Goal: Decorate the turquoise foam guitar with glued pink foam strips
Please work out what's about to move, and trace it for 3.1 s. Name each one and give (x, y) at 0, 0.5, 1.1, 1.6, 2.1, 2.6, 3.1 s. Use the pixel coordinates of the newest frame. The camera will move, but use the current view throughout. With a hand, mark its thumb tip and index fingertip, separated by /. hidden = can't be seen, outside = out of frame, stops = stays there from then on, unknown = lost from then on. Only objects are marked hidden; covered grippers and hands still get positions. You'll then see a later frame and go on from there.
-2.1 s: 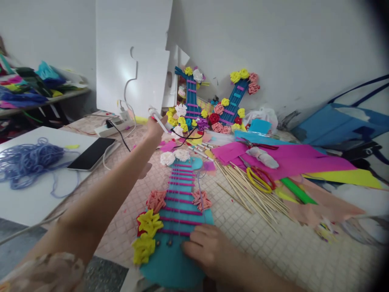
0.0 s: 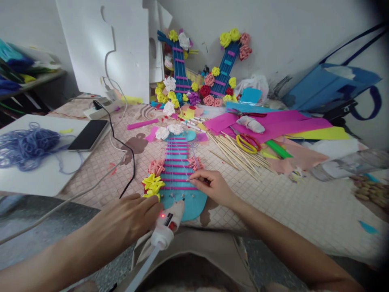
white hot glue gun: (169, 223) (168, 220) (168, 219) (167, 218) (150, 186) (125, 123) hidden
left hand: (152, 221)/(164, 224) (148, 216)/(164, 219) (149, 217)/(163, 220) (152, 212)/(165, 213) (146, 191)/(149, 188) (135, 129)/(131, 136) unknown
right hand: (191, 182)/(189, 183) (191, 183)/(189, 184) (191, 183)/(188, 184) (190, 186)/(187, 186) (191, 193)/(186, 190) (192, 190)/(186, 188) (193, 193)/(186, 190)

